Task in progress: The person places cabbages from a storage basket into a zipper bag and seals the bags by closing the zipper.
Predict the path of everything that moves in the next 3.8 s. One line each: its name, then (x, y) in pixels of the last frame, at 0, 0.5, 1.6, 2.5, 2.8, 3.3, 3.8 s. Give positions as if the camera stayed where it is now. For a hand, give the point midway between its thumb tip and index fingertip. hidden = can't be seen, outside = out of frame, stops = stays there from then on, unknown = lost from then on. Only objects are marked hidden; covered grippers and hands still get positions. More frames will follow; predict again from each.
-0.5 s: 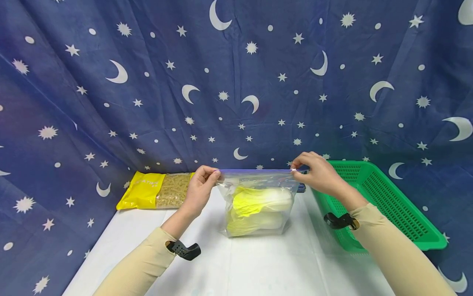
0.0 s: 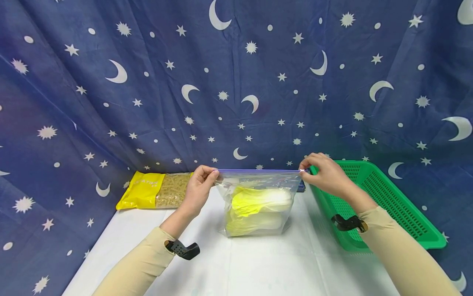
clear zipper bag with cabbages: (258, 203) (258, 203) (249, 190) (246, 191) (248, 202) (248, 215) (248, 215)
left hand: (217, 173) (217, 172) (208, 159) (205, 178) (206, 195) (208, 224) (209, 227)
right hand: (300, 173) (300, 174) (289, 163) (288, 180) (291, 196) (289, 224) (286, 229)

